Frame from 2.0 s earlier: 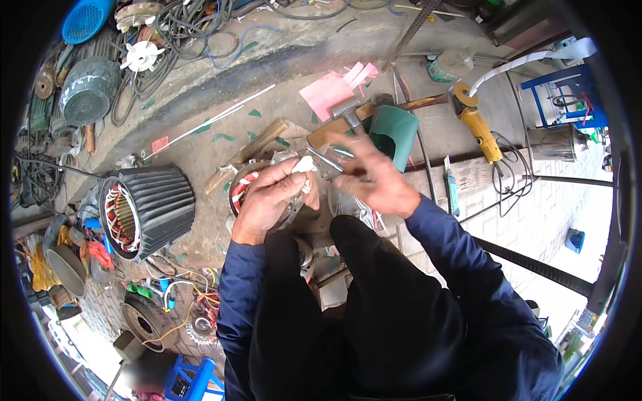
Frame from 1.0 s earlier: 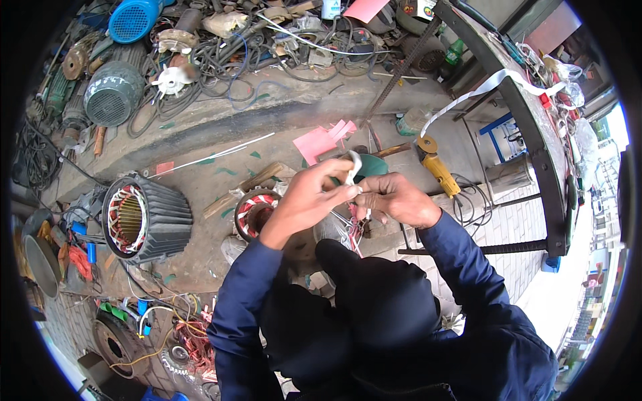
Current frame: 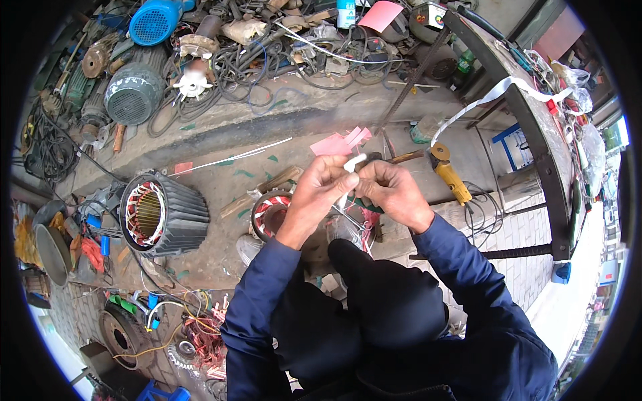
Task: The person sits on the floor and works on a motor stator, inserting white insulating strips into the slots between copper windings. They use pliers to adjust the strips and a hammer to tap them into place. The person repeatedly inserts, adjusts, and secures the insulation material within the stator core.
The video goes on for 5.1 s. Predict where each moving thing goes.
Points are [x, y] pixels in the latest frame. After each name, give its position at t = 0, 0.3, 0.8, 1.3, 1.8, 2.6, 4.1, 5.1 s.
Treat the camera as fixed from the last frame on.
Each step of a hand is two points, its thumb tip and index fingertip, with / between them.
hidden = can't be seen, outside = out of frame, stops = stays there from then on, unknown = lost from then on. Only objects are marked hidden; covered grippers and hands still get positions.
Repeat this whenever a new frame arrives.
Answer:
white cloth tape strip: [350, 172] [346, 172] [346, 206] outside hidden hidden hidden hidden
steel hammer: [353, 171] [353, 171] [353, 171] [366, 176] [376, 186] [351, 173] [340, 175] [340, 175]
black rubber mallet with wooden handle: [393, 159] [393, 159] [393, 159] [393, 159] [393, 159] [393, 159] [380, 160] [318, 214]
left hand: [352, 171]/[350, 166] [348, 182]/[346, 186] [333, 214]/[328, 215] outside/[386, 0] [516, 94]/[510, 85] [260, 223]/[247, 220] [305, 248]/[292, 222] [304, 244]/[294, 223]
right hand: [356, 183]/[356, 185] [359, 180]/[364, 178] [397, 140]/[400, 141] [365, 208]/[362, 209] [362, 211]/[359, 208] [350, 203]/[351, 194] [388, 166]/[389, 161] [324, 223]/[324, 210]

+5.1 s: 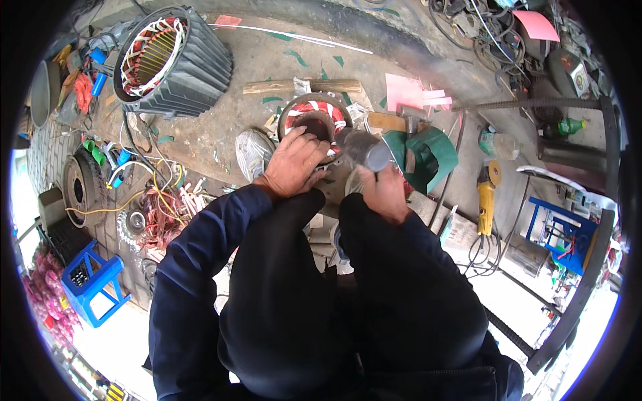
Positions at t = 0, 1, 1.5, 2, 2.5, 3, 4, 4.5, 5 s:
black rubber mallet with wooden handle: [366, 153] [354, 104] [304, 89] [271, 106] [294, 150] [359, 149] [385, 100] [391, 82] [385, 75]
left hand: [324, 174]/[328, 145] [325, 175]/[330, 144] [296, 147]/[271, 121] [308, 160]/[276, 120] [302, 172]/[275, 123] [282, 160]/[273, 128] [343, 153]/[339, 130] [341, 154]/[339, 132] [342, 150]/[336, 137]
right hand: [363, 166]/[370, 152] [358, 121]/[370, 118] [323, 110]/[334, 102] [302, 122]/[318, 112] [322, 164]/[331, 147] [365, 167]/[374, 158] [394, 105]/[390, 112] [392, 87]/[388, 95] [385, 96]/[381, 90]

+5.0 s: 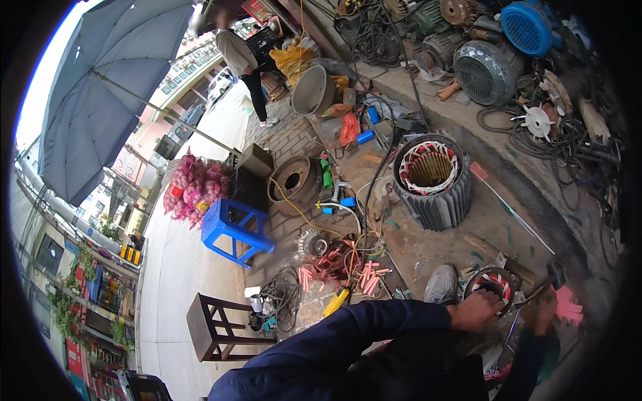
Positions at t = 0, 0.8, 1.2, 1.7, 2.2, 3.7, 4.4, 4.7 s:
flat brown wooden slat: [533, 318] [533, 318] [533, 318] [538, 324] [538, 328] [519, 284] [510, 280] [512, 273]
left hand: [492, 320]/[495, 308] [490, 318]/[492, 309] [490, 317]/[488, 307] [480, 324]/[488, 306] [475, 326]/[487, 306] [494, 277]/[491, 259] [497, 277]/[491, 265] [498, 277]/[493, 264]
right hand: [544, 296]/[545, 289] [553, 322]/[557, 321] [527, 333]/[536, 325] [523, 324]/[535, 310] [581, 309]/[572, 318] [525, 232]/[525, 242] [490, 228]/[489, 230] [491, 219]/[493, 221]

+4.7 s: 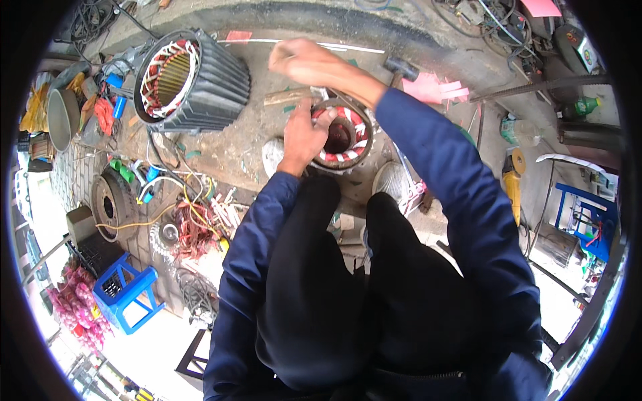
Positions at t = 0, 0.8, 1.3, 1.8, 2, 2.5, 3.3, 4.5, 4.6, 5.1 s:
small stator with red and white windings: [339, 134] [345, 132] [353, 129] [338, 144] [346, 142] [345, 142] [344, 142] [350, 146] stops
flat brown wooden slat: [343, 97] hidden hidden hidden [417, 122] [375, 122] [391, 152] [396, 156] [399, 151] [353, 86]
left hand: [333, 111]/[316, 103] [325, 124]/[312, 121] [339, 86]/[327, 84] [305, 130]/[301, 126] [348, 123]/[335, 92] [361, 125]/[350, 104] [357, 127]/[342, 101] [341, 127]/[314, 124] [337, 135]/[314, 122] [338, 148]/[311, 135]
right hand: [272, 65]/[278, 65] [355, 82]/[366, 74] [389, 107]/[393, 107] [356, 79]/[360, 84] [439, 64]/[431, 71] [362, 60]/[361, 70] [425, 111]/[422, 120] [439, 110]/[435, 124] [433, 97]/[430, 109] [320, 32]/[306, 41]

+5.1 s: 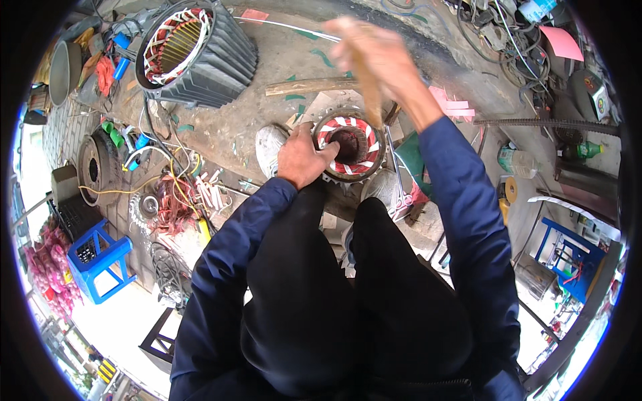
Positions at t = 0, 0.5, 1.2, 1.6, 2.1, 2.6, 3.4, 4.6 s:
steel hammer: [441, 130] [441, 130] [441, 130] [436, 137] [442, 141] [454, 141] [409, 114] [400, 140]
flat brown wooden slat: [367, 85] [299, 104] [387, 154] [404, 165] stops
long wooden stick: [316, 86] [316, 86] [328, 86] [325, 85] [313, 76] [318, 54] [345, 176] [338, 197]
left hand: [335, 145]/[309, 128] [334, 145]/[312, 125] [290, 100]/[289, 82] [283, 98]/[284, 84] [284, 77]/[276, 65] [312, 12]/[315, 23] [290, 322]/[270, 255] [322, 302]/[287, 285]
right hand: [342, 24]/[326, 31] [274, 75]/[280, 86] [408, 135]/[414, 143] [432, 146]/[443, 141] [430, 134]/[431, 138] [429, 155]/[426, 160] [379, 155]/[387, 161] [381, 166]/[398, 183]

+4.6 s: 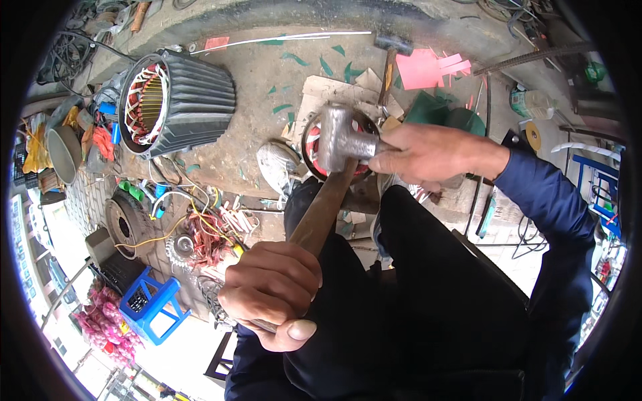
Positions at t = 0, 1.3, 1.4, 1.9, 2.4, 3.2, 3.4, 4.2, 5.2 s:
small stator with red and white windings: [339, 143] [339, 143] [339, 143] [333, 132] [342, 127] [332, 135] stops
steel hammer: [356, 143] [408, 131] [400, 130] [386, 89] [364, 60] [392, 56] [414, 102] [338, 144] [343, 150]
long wooden stick: [318, 219] [250, 160] [272, 169] [301, 189] [355, 183] [216, 185] [207, 183] [240, 175] [257, 170]
left hand: [317, 328]/[284, 315] [267, 147]/[277, 146] [285, 163]/[288, 161] [311, 191]/[315, 181] [365, 195]/[358, 178] [164, 216]/[170, 232] [59, 309]/[96, 315] [121, 265]/[166, 250] [131, 265]/[178, 257]
right hand: [374, 160]/[400, 171] [386, 152]/[388, 156] [380, 154]/[382, 159] [369, 114]/[377, 113] [354, 89]/[367, 82] [380, 78]/[392, 76] [394, 135]/[396, 137] [333, 185]/[342, 182] [337, 193]/[345, 190]

